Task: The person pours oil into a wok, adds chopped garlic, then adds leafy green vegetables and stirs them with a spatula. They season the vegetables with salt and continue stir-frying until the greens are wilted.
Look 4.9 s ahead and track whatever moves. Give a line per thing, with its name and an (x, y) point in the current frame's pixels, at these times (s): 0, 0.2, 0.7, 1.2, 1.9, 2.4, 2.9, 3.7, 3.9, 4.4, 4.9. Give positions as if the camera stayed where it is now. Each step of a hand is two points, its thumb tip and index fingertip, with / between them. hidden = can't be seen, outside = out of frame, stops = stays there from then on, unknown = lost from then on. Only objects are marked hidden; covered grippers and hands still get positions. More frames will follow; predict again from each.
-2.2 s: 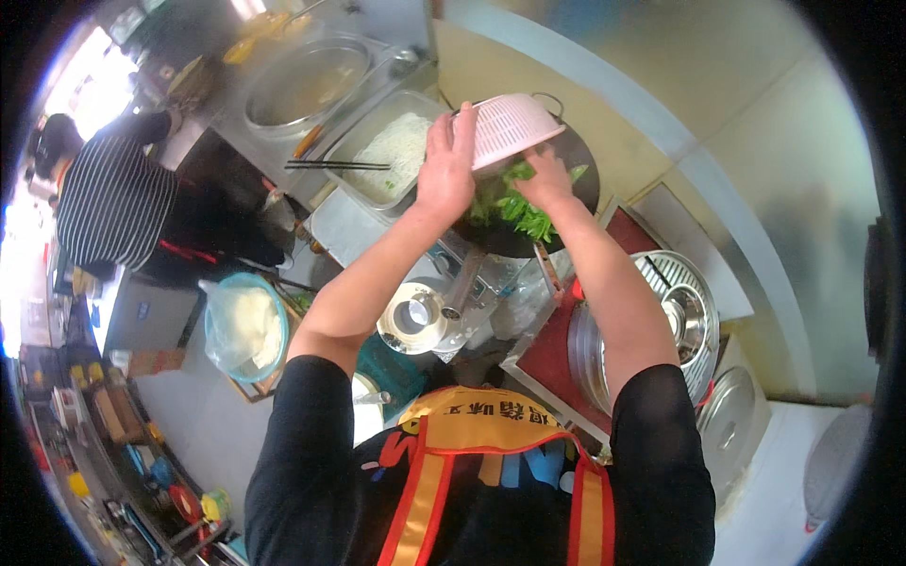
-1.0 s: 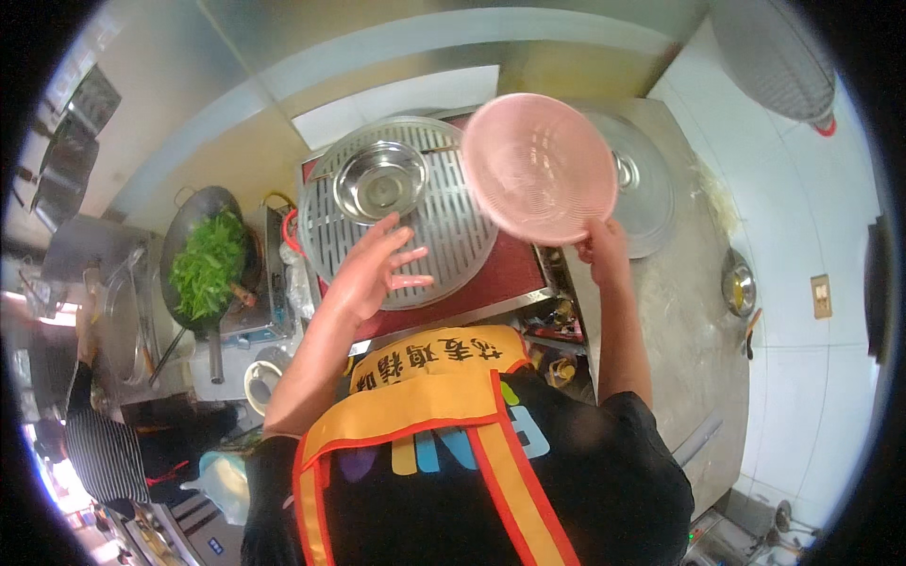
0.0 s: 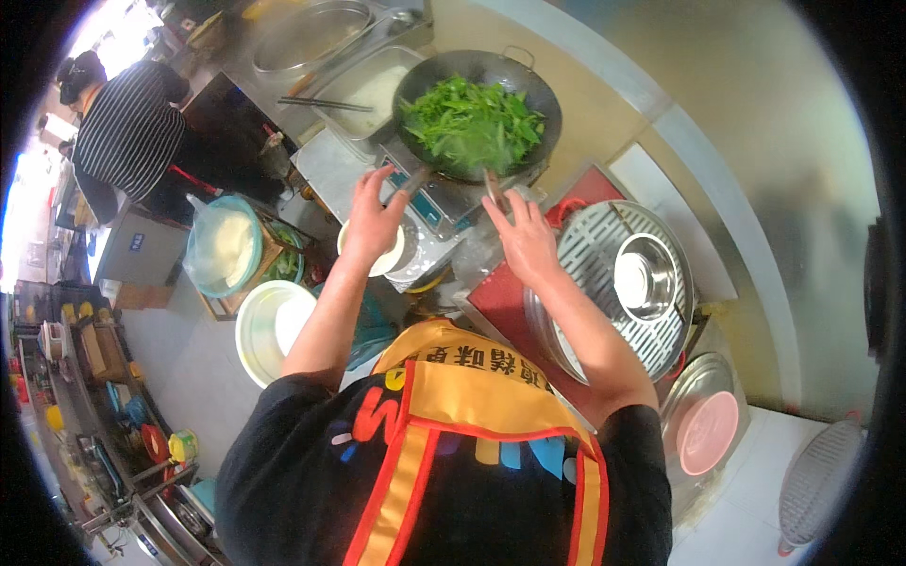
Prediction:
leafy green vegetables: (471, 123) (471, 123) (461, 119) (445, 119) (453, 119) (459, 124) (456, 123) (466, 116) stops
metal spatula: (493, 187) (489, 176) (480, 151) (460, 113) (472, 125) (457, 137) (455, 108) (473, 124) (510, 95) (273, 244) (136, 406)
left hand: (402, 193)/(389, 168) (407, 193)/(399, 183) (421, 199)/(425, 204) (417, 194)/(424, 200) (415, 200)/(427, 206) (414, 200)/(427, 207) (412, 206)/(429, 210) (397, 209)/(412, 215) (369, 241)/(382, 240) (254, 322)/(277, 314) (152, 394)/(159, 390)
right hand: (516, 235)/(500, 203) (494, 202)/(480, 183) (497, 181)/(490, 154) (475, 121)/(469, 107) (486, 145)/(482, 128) (485, 155)/(483, 139) (477, 134)/(470, 117) (493, 145)/(488, 129) (540, 114)/(538, 97) (333, 243)/(338, 233) (162, 389)/(162, 395)

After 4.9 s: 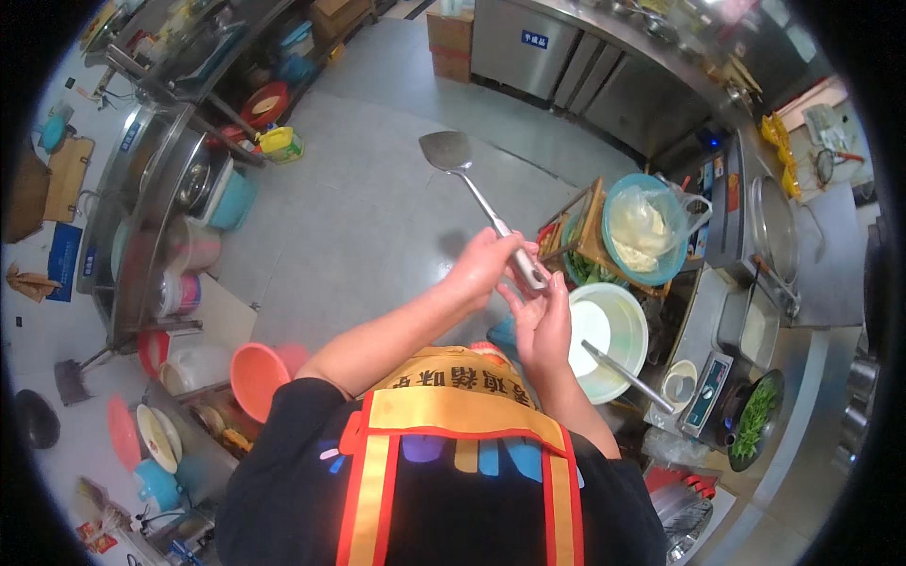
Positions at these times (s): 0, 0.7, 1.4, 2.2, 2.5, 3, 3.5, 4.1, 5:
metal spatula: (481, 202) (524, 9) outside outside outside outside outside outside (592, 2)
left hand: (523, 238)/(527, 245) (521, 21)/(525, 28) outside outside outside outside outside outside outside/(576, 5)
right hand: (556, 274)/(530, 260) (599, 53)/(596, 55) (613, 16)/(612, 20) (607, 9)/(607, 8) (607, 12)/(607, 12) (611, 15)/(608, 17) (614, 20)/(610, 21) (608, 4)/(608, 1) (558, 35)/(563, 36)

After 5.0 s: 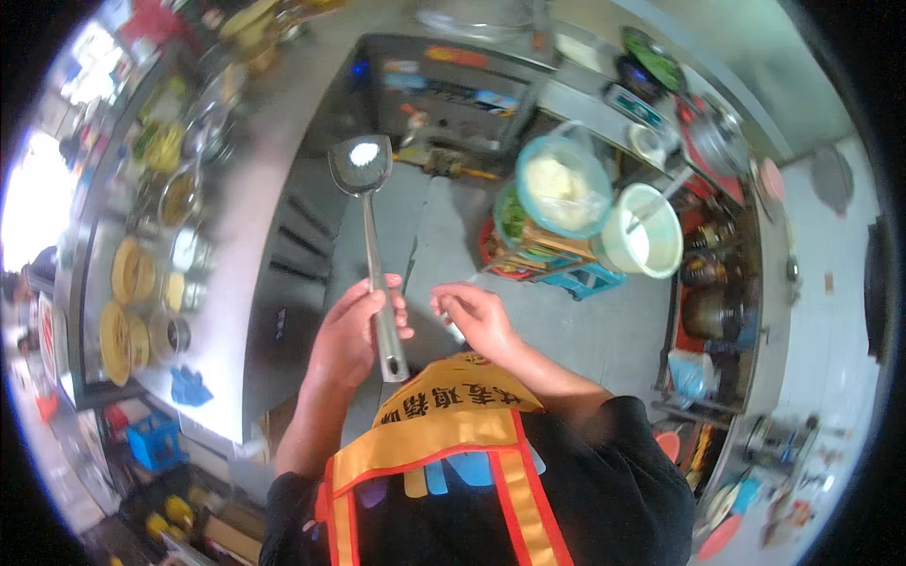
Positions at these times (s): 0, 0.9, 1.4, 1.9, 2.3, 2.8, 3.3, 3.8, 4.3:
metal spatula: (372, 248) (757, 280) (780, 199) (741, 100) (722, 74) (717, 70) (703, 65) (697, 84) (693, 50)
left hand: (377, 292)/(394, 281) (745, 293)/(741, 292) (743, 206)/(740, 204) (727, 160)/(724, 156) (707, 124)/(704, 121) (693, 105)/(693, 108) stops
right hand: (442, 303)/(433, 292) (760, 309)/(761, 301) (793, 221)/(792, 216) (752, 105)/(747, 100) (734, 75)/(729, 73) (728, 70)/(722, 66) (716, 77)/(712, 70) (713, 101)/(706, 91) (704, 50)/(699, 46)

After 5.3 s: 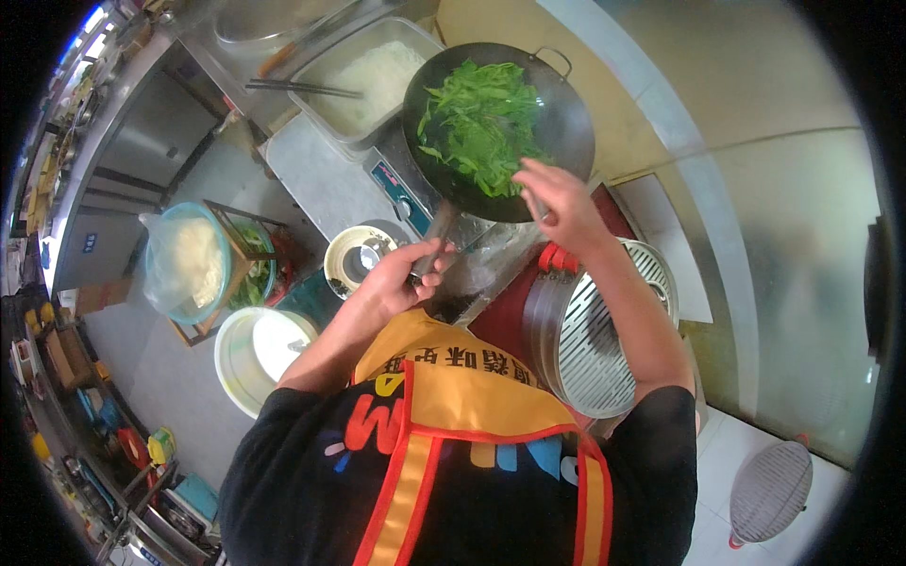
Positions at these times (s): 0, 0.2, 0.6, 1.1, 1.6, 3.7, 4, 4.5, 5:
leafy green vegetables: (483, 125) (489, 124) (472, 114) (461, 122) (475, 134) (465, 133) (466, 141) (470, 146) (483, 151)
metal spatula: (534, 191) (615, 152) (588, 143) (553, 127) (512, 175) (545, 161) (517, 193) (511, 207) (505, 220)
right hand: (537, 202)/(527, 177) (633, 157)/(631, 150) (646, 141)/(635, 138) (591, 149)/(584, 135) (529, 230)/(519, 209) (573, 202)/(571, 181) (523, 229)/(517, 210) (492, 250)/(492, 219) (493, 288)/(490, 253)

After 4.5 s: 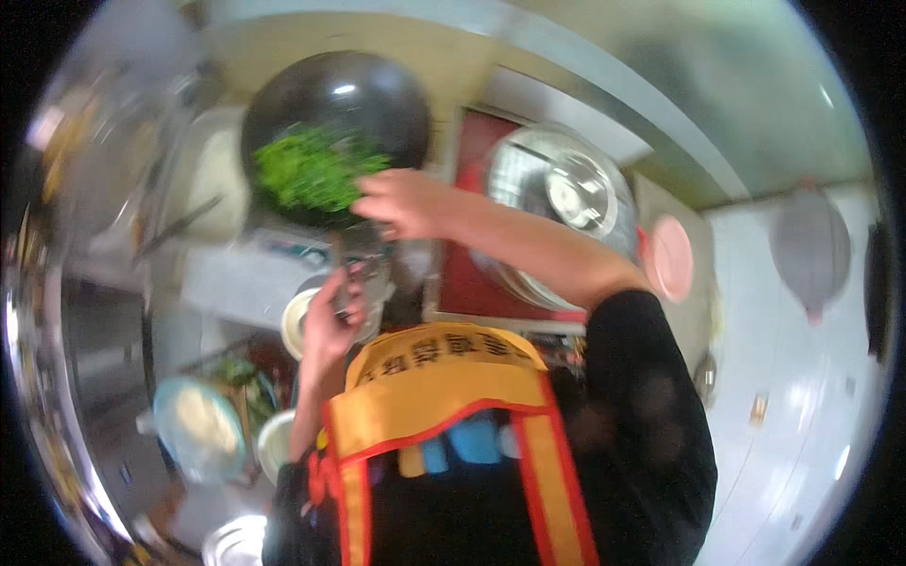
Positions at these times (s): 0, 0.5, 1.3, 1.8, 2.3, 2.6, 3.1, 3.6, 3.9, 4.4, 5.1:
leafy green vegetables: (317, 170) (332, 165) (320, 161) (319, 164) (307, 153) (313, 149) (313, 152) (301, 180) (303, 175) (311, 157) (310, 164)
metal spatula: (376, 194) (382, 207) (396, 126) (380, 199) (405, 169) (392, 183) (388, 112) (371, 181) (379, 201) (378, 150) (375, 146)
left hand: (338, 273)/(355, 270) (343, 273)/(362, 271) (343, 275)/(362, 269) (343, 274)/(364, 268) (342, 274)/(360, 271) (355, 273)/(372, 270) (358, 273)/(373, 269) stops
right hand: (392, 240)/(369, 216) (418, 269)/(391, 244) (403, 130)/(398, 119) (410, 223)/(402, 217) (407, 185)/(395, 173) (390, 193)/(376, 177) (419, 97)/(416, 94) (399, 205)/(381, 192) (433, 234)/(402, 223) (402, 173)/(389, 162) (398, 162)/(390, 148)

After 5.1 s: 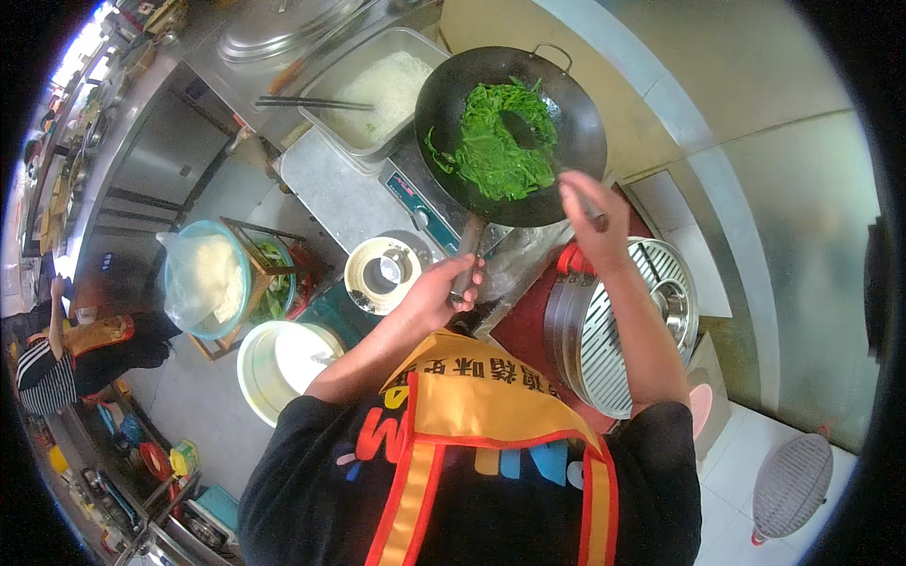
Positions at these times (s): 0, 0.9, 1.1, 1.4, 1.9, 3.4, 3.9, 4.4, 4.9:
leafy green vegetables: (495, 140) (508, 140) (504, 143) (506, 143) (499, 147) (508, 137) (489, 147) (480, 129) (488, 143)
metal spatula: (558, 168) (545, 183) (532, 189) (521, 198) (538, 182) (632, 148) (630, 138) (570, 146) (562, 183)
right hand: (568, 195)/(568, 180) (546, 237)/(540, 207) (550, 254)/(534, 215) (544, 261)/(526, 224) (548, 251)/(529, 208) (667, 140)/(662, 139) (661, 134)/(655, 130) (616, 168)/(612, 162) (580, 230)/(571, 213)

